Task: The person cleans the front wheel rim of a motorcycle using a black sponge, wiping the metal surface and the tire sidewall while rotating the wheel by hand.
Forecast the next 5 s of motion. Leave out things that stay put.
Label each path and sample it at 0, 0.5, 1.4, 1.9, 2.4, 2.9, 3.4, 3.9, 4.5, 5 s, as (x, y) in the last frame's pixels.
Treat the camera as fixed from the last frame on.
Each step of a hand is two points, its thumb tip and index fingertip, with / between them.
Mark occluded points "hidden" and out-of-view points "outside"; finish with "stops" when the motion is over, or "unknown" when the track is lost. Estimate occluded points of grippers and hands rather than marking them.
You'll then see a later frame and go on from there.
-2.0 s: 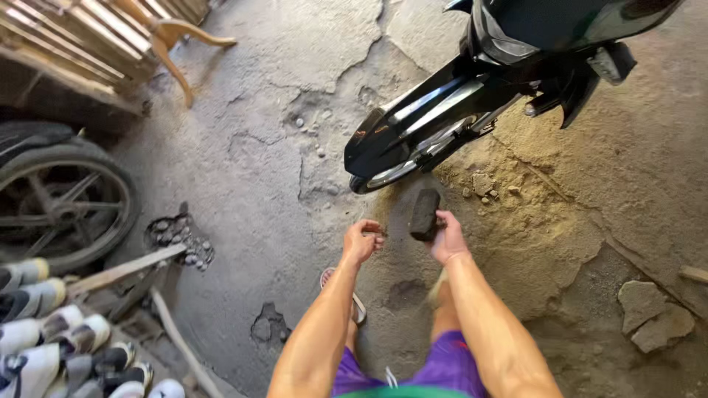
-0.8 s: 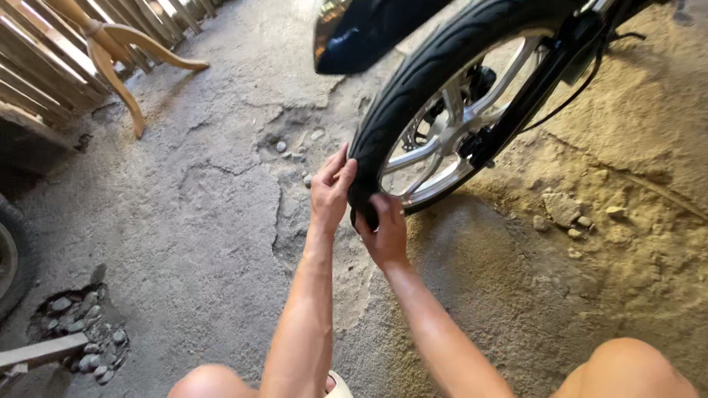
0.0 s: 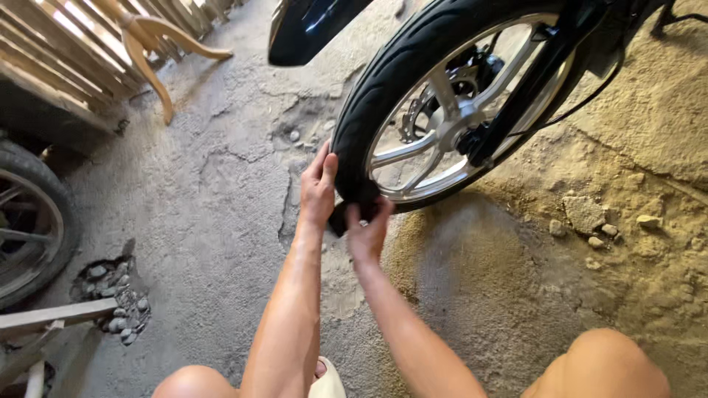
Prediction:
black sponge: (352, 208) (390, 223) (364, 209) (429, 201) (392, 148) (427, 215) (337, 156) (389, 189) (378, 126) (359, 206)
motorcycle front wheel with silver rim: (454, 114) (448, 123) (458, 107) (451, 92) (417, 107) (452, 104) (446, 112) (435, 103) (417, 99) (411, 102)
left hand: (334, 151)/(332, 134) (324, 154)/(322, 142) (351, 209)/(351, 192) (374, 175)/(364, 159) (351, 96)/(352, 85) (335, 172)/(345, 157) (339, 199)/(347, 181) (372, 189)/(372, 174) (361, 93)/(353, 70) (319, 116)/(316, 93)
right hand: (357, 206)/(379, 197) (394, 212)/(412, 212) (366, 223)/(365, 201) (429, 197)/(444, 188) (380, 155)/(412, 141) (425, 223)/(433, 215) (334, 176)/(345, 167) (390, 194)/(398, 187) (365, 142)/(394, 130) (354, 213)/(356, 199)

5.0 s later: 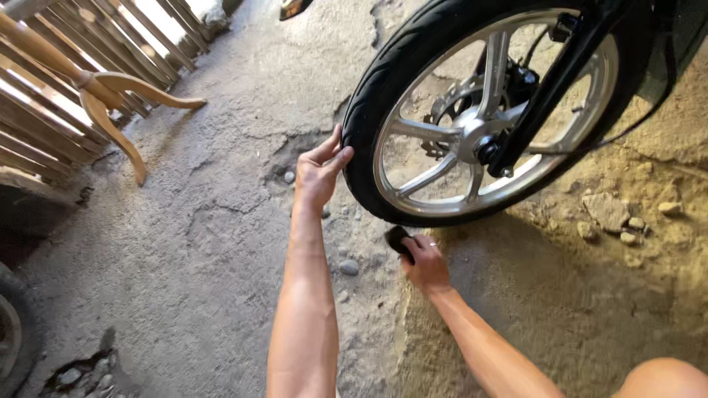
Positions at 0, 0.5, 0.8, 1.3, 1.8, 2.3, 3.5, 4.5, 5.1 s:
black sponge: (399, 241) (398, 213) (521, 202) (531, 191) (577, 169) (548, 157) (420, 225) (377, 191) (481, 227)
motorcycle front wheel with silver rim: (485, 119) (484, 114) (475, 106) (485, 124) (494, 118) (473, 110) (491, 115) (476, 118) (471, 112)
left hand: (351, 151)/(340, 127) (348, 142)/(346, 122) (340, 135)/(338, 113) (363, 165)/(345, 150) (393, 207)/(373, 199) (385, 209)/(363, 196) (381, 224)/(368, 192) (348, 210)/(355, 208) (352, 168)/(356, 158)
right hand: (394, 250)/(395, 234) (410, 208)/(398, 204) (504, 201)/(524, 198) (518, 189)/(533, 192) (571, 174)/(609, 174) (539, 164)/(552, 165) (420, 226)/(438, 213) (377, 202)/(372, 184) (477, 241)/(493, 223)

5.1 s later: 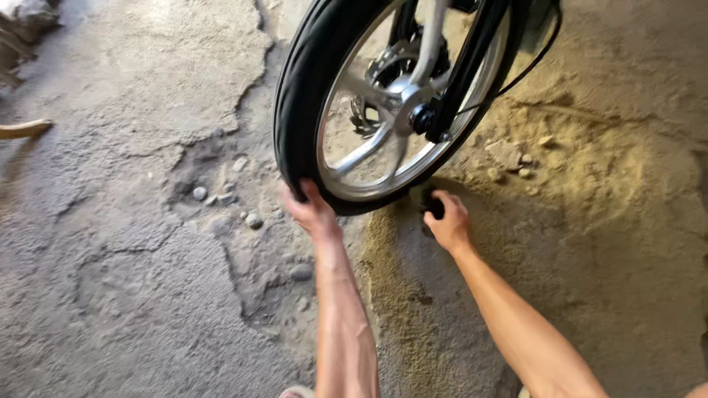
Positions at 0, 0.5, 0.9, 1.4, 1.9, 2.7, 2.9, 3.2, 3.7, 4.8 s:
black sponge: (429, 203) (487, 151) (374, 204) (383, 213) (372, 201) (347, 176) (429, 14) (402, 68) outside (619, 60)
motorcycle front wheel with silver rim: (403, 97) (414, 97) (421, 89) (422, 91) (433, 86) (417, 95) (405, 100) (403, 91) (434, 112) (478, 94)
left hand: (307, 177)/(302, 165) (320, 60)/(283, 47) (321, 77)/(287, 54) (312, 87)/(282, 65) (332, 77)/(297, 53) (292, 117)/(305, 127) (288, 139)/(304, 143) (289, 145)/(297, 139) (365, 202)/(331, 177) (530, 282)/(551, 244)
right hand: (429, 217)/(438, 197) (485, 152)/(501, 145) (383, 197)/(393, 190) (395, 201)/(400, 191) (405, 193)/(406, 189) (339, 179)/(363, 165) (408, 15)/(449, 4) (379, 74)/(394, 71) outside (602, 125)/(615, 96)

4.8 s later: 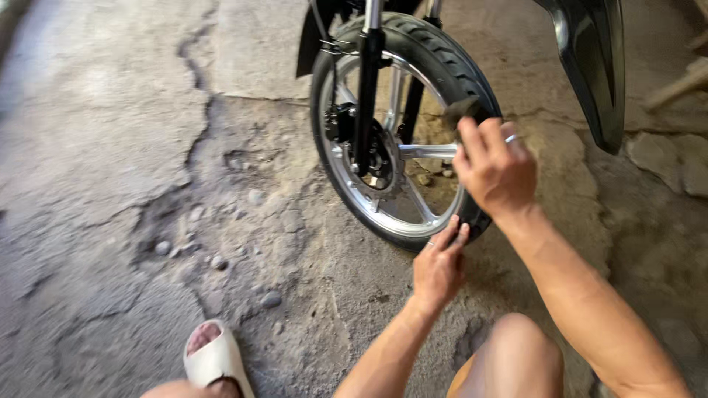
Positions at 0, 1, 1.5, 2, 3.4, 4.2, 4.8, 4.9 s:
black sponge: (465, 116) (453, 121) (429, 242) (408, 248) (400, 245) (374, 242) (345, 206) (336, 200)
motorcycle front wheel with silver rim: (398, 138) (365, 128) stops
left hand: (456, 250)/(462, 223) (379, 178)/(387, 176) (361, 202)/(369, 203) (362, 216)/(369, 218) (347, 222)/(354, 224) (331, 224)/(338, 225) (311, 205)/(318, 202) (303, 197)/(310, 191)
right hand: (467, 150)/(467, 135) (450, 147)/(449, 134) (425, 243)/(431, 242) (415, 261)/(413, 246) (392, 252)/(392, 251) (375, 246)/(374, 238) (344, 214)/(341, 208) (336, 203)/(333, 197)

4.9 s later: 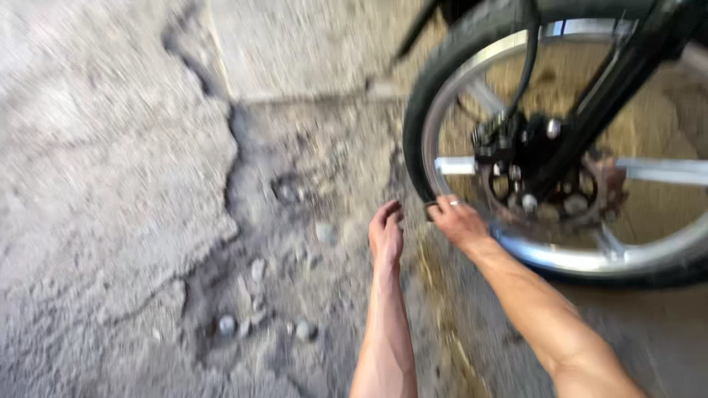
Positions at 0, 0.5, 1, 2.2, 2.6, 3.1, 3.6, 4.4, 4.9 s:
black sponge: (435, 210) (413, 190) (403, 132) (424, 107) (474, 246) (703, 191) outside outside outside
left hand: (394, 213)/(397, 201) (385, 194)/(393, 185) (383, 199)/(391, 191) (379, 199)/(386, 191) (390, 209)/(396, 204) (461, 230)/(469, 229) (609, 248)/(617, 235) (651, 265)/(651, 252) (631, 267)/(631, 256)
right hand: (436, 213)/(429, 205) (412, 181)/(406, 175) (401, 148)/(403, 145) (396, 128)/(399, 125) (481, 253)/(476, 248) (699, 223)/outside outside outside outside

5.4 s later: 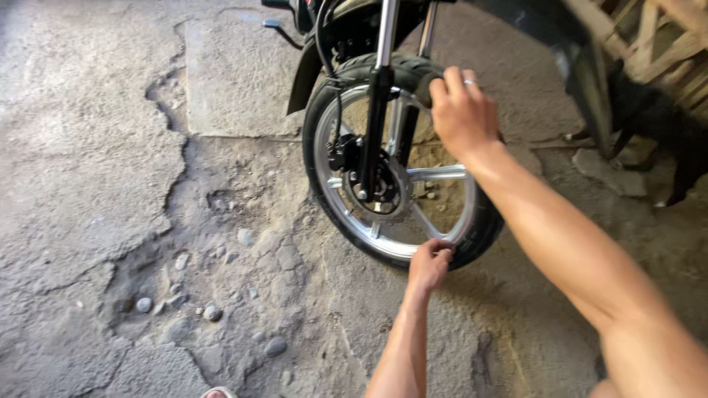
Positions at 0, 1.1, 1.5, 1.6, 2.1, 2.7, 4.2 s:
black sponge: (434, 90) (417, 288) (416, 313) (420, 313) (421, 323) hidden hidden
motorcycle front wheel with silver rim: (400, 166) (400, 155) (402, 156) (398, 154) (381, 146) (375, 141) (375, 141)
left hand: (444, 251)/(448, 247) (373, 219)/(365, 210) (379, 217)/(380, 208) (379, 215)/(380, 207) (401, 212)/(396, 208) (378, 183)/(410, 196) (325, 226)/(333, 225)
right hand: (442, 108)/(442, 96) (413, 281)/(422, 276) (417, 301)/(425, 299) (420, 304)/(426, 302) (422, 311)/(425, 312) (391, 268)/(391, 258) (351, 239)/(349, 227)

